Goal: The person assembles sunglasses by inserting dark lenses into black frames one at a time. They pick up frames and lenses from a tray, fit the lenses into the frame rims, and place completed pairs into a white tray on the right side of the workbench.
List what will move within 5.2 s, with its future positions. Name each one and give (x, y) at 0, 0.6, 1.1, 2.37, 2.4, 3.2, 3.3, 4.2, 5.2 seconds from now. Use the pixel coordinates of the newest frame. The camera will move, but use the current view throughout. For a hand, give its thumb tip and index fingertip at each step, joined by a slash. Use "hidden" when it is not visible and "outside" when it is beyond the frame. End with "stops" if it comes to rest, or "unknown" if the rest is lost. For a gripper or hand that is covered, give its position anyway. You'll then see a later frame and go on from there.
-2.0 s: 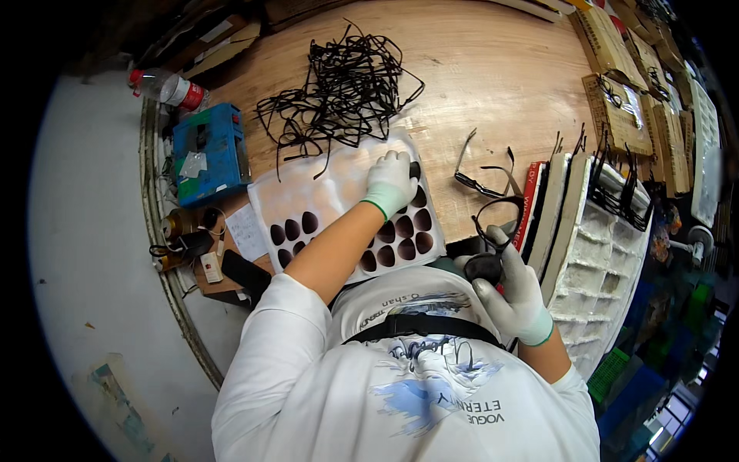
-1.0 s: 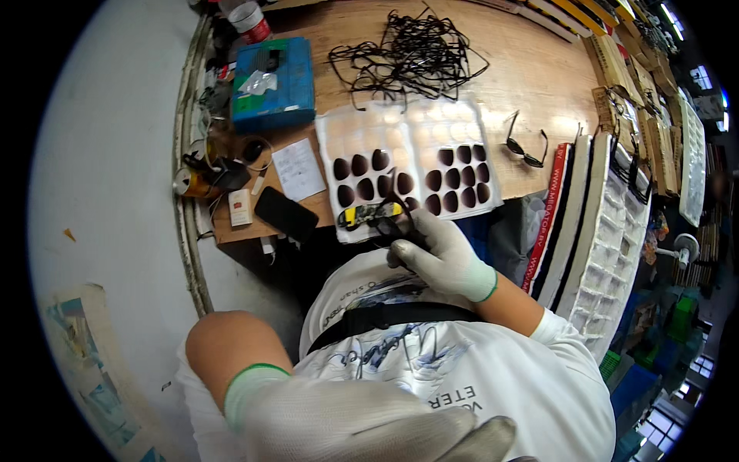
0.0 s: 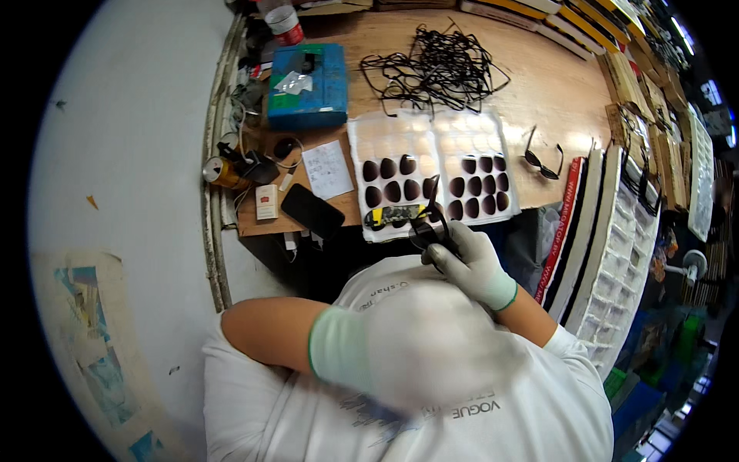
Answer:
black sunglasses frame: (430, 231) (430, 247) (433, 244) (470, 212) (475, 207) (550, 163) (578, 169) (627, 194) hidden
black sunglasses with dark lenses: (542, 163) (542, 163) (542, 163) (542, 163) (542, 163) (545, 163) (575, 173) (626, 196) hidden
dark tinted lens: hidden (430, 242) (434, 245) (465, 218) (471, 212) hidden hidden hidden hidden
left hand: (468, 372)/(508, 357) (420, 248)/(430, 238) (419, 261)/(426, 251) (467, 216)/(466, 207) (473, 215)/(472, 206) (431, 201)/(430, 194) (438, 198)/(437, 192) (385, 48)/(382, 39) (389, 140)/(390, 136)
right hand: (434, 249)/(432, 239) (441, 261)/(425, 253) (447, 261)/(435, 249) (470, 227)/(460, 209) (476, 223)/(464, 207) (547, 175)/(546, 160) (582, 187)/(581, 164) (631, 226)/(632, 202) (404, 172)/(412, 167)

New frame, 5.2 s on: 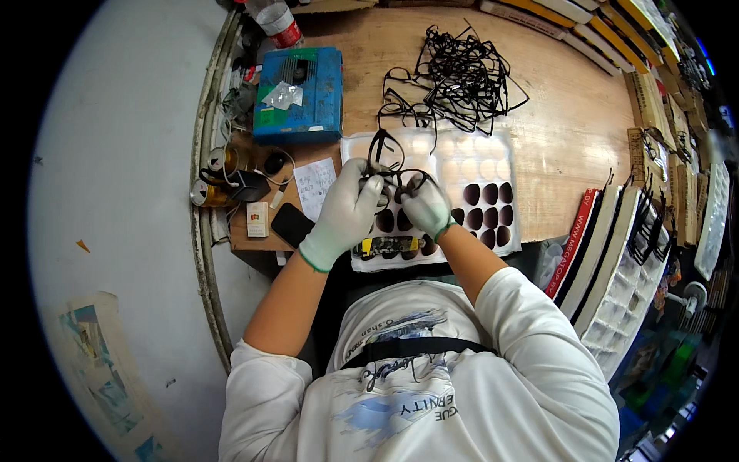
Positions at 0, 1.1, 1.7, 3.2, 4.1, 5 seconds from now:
black sunglasses frame: (387, 176) (465, 228) (447, 277) (437, 311) (561, 198) (412, 316)
black sunglasses frame: (386, 154) (438, 182) stops
dark tinted lens: hidden (481, 223) (444, 260) (431, 297) (547, 228) hidden
dark tinted lens: (471, 194) (471, 194) (471, 194) (471, 194) hidden (413, 282)
left hand: (377, 178)/(380, 170) (445, 225)/(450, 203) (438, 284)/(446, 267) (418, 317)/(416, 310) (473, 207)/(472, 200) (398, 307)/(413, 291)
right hand: (400, 195)/(409, 189) (490, 228)/(491, 210) (457, 261)/(450, 264) (438, 316)/(452, 275) (548, 247)/(554, 197) (428, 314)/(413, 309)

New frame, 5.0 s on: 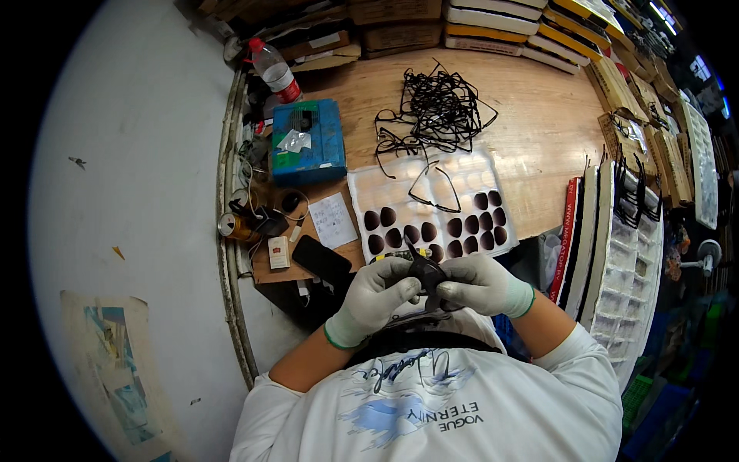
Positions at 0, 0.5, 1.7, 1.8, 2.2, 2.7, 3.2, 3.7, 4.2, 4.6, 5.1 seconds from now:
black sunglasses frame: (426, 281) (420, 285) (533, 203) stops
black sunglasses frame: (434, 196) (434, 196) (428, 202) (430, 198) (421, 241) (357, 256) (402, 278) (420, 284) (444, 281) (517, 237) (555, 194)
dark tinted lens: (388, 216) (388, 216) (388, 216) (388, 216) (388, 216) (401, 224) (412, 266) (425, 273) (446, 277) (497, 248) (544, 233)
left hand: (414, 283)/(425, 270) (415, 301)/(416, 295) (419, 214)/(423, 207) (422, 213)/(427, 203) (412, 268)/(408, 257) (361, 273)/(371, 263) (406, 283)/(411, 280) (413, 287)/(422, 291) (431, 292)/(428, 301) (501, 278)/(487, 276) (478, 210)/(467, 202)
right hand: (441, 289)/(427, 289) (434, 298)/(425, 287) (528, 216)/(525, 212) (525, 218)/(524, 212) (401, 227)/(399, 215) (403, 231)/(407, 225) (430, 264)/(425, 254) (433, 278)/(431, 278) (449, 295)/(457, 292) (512, 274)/(509, 252) (545, 249)/(534, 213)

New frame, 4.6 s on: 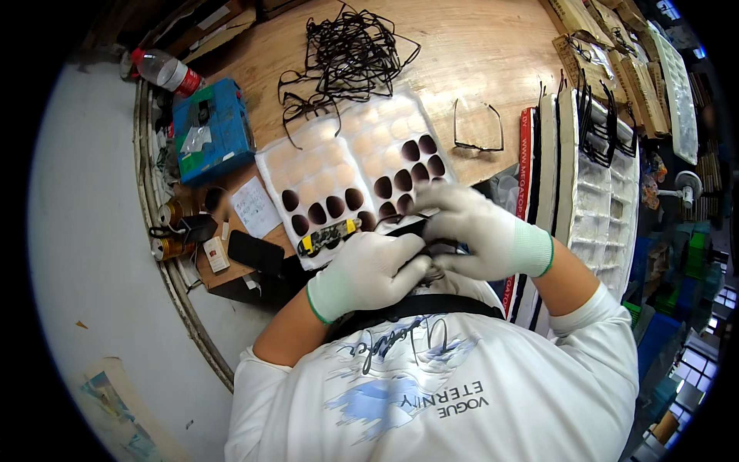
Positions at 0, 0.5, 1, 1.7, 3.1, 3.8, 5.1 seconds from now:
black sunglasses frame: (416, 237) (470, 176) (412, 210) (352, 286) (486, 149) (480, 143) (480, 143)
black sunglasses frame: hidden hidden hidden hidden (326, 106) (270, 221) (316, 279)
dark tinted lens: (410, 232) (481, 196) hidden hidden hidden hidden hidden
dark tinted lens: (410, 150) (407, 154) (396, 203) (354, 276) hidden hidden hidden
dark tinted lens: (290, 200) (290, 200) (290, 200) (290, 200) (290, 200) (290, 200) (331, 257)
left hand: (426, 264)/(410, 261) (410, 162)/(396, 154) (391, 214)/(382, 201) (342, 299)/(352, 292) (335, 110)/(334, 96) (276, 230)/(286, 216) (306, 295)/(321, 288)
right hand: (440, 258)/(430, 233) (487, 212)/(469, 166) (408, 223)/(399, 207) (369, 286)/(358, 284) (479, 167)/(476, 146) (312, 211)/(303, 199) (327, 273)/(324, 273)

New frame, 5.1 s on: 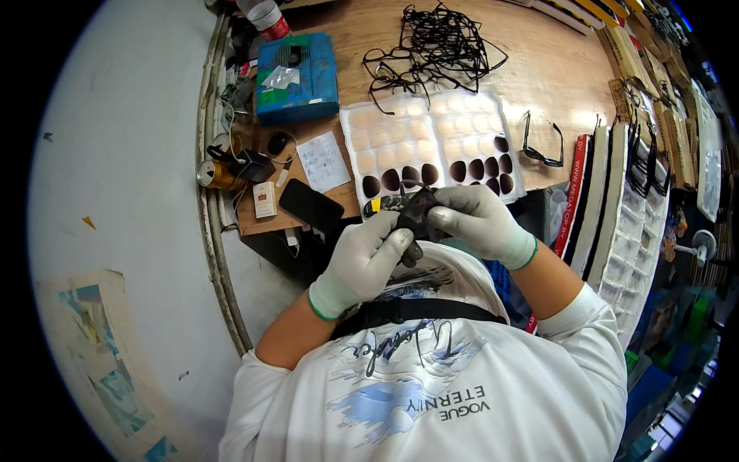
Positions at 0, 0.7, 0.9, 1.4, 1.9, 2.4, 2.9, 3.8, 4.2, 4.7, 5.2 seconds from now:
black sunglasses frame: (413, 222) (442, 235) (461, 227) (493, 195) (442, 203) (427, 227) (430, 228) (543, 219) (567, 172) (498, 181) (412, 224)
dark tinted lens: (417, 213) (438, 238) (456, 231) (482, 200) (441, 209) (425, 220) (430, 222) (532, 227) (560, 199) hidden hidden
dark tinted lens: (501, 144) (501, 144) (501, 144) (501, 144) (501, 144) (501, 144) (501, 144) (501, 144) (496, 147) (488, 170) (410, 214)
left hand: (403, 234)/(413, 233) (427, 251)/(432, 254) (443, 245)/(445, 249) (479, 207)/(480, 210) (436, 225)/(438, 220) (414, 235)/(419, 245) (415, 243)/(421, 242) (535, 202)/(531, 192) (493, 154)/(487, 142) (483, 175)/(476, 164) (405, 220)/(411, 211)
right hand: (429, 216)/(418, 219) (458, 244)/(459, 254) (477, 234)/(472, 243) (512, 179)/(492, 185) (453, 215)/(447, 217) (443, 235)/(433, 233) (446, 234)/(437, 228) (556, 225)/(557, 222) (570, 199)/(566, 164) (500, 199)/(493, 171) (423, 232)/(412, 236)

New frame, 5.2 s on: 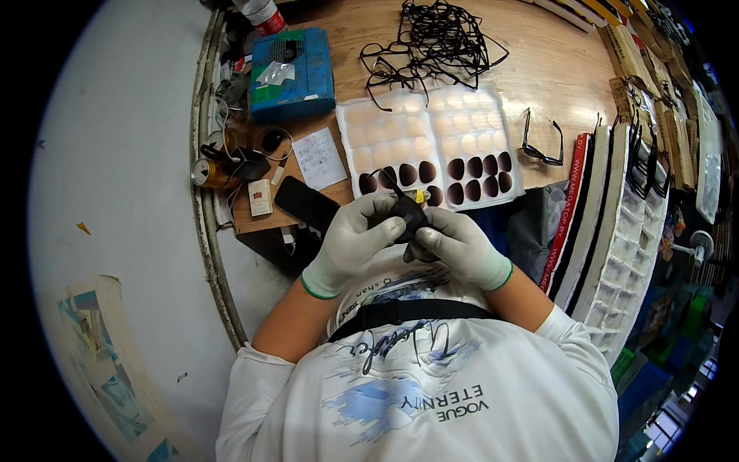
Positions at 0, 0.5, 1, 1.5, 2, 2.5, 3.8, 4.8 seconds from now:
black sunglasses frame: (542, 155) (542, 155) (542, 155) (542, 155) (542, 155) (542, 155) (531, 168) (610, 182)
black sunglasses frame: (544, 152) (544, 152) (544, 152) (544, 152) (544, 152) (544, 152) (535, 165) (613, 181)
black sunglasses frame: (409, 225) (412, 239) (410, 236) (451, 235) (465, 227) (450, 226) (541, 162) (642, 193)
yellow and black utility knife: (400, 199) (400, 199) (400, 199) (401, 197) (369, 174) stops
dark tinted lens: (406, 216) (414, 240) (412, 239) (446, 233) (460, 224) (450, 225) hidden hidden
left hand: (402, 222)/(408, 213) (405, 256)/(412, 253) (407, 245)/(417, 238) (388, 213)/(386, 192) (390, 196)/(373, 183) (439, 239)/(432, 239) (418, 203)/(421, 199) (476, 200)/(467, 198)
right hand: (420, 233)/(408, 237) (431, 257)/(417, 241) (428, 255)/(420, 241) (450, 250)/(453, 240) (460, 243)/(463, 236) (452, 247)/(456, 240) (536, 174)/(536, 159) (639, 210)/(639, 195)

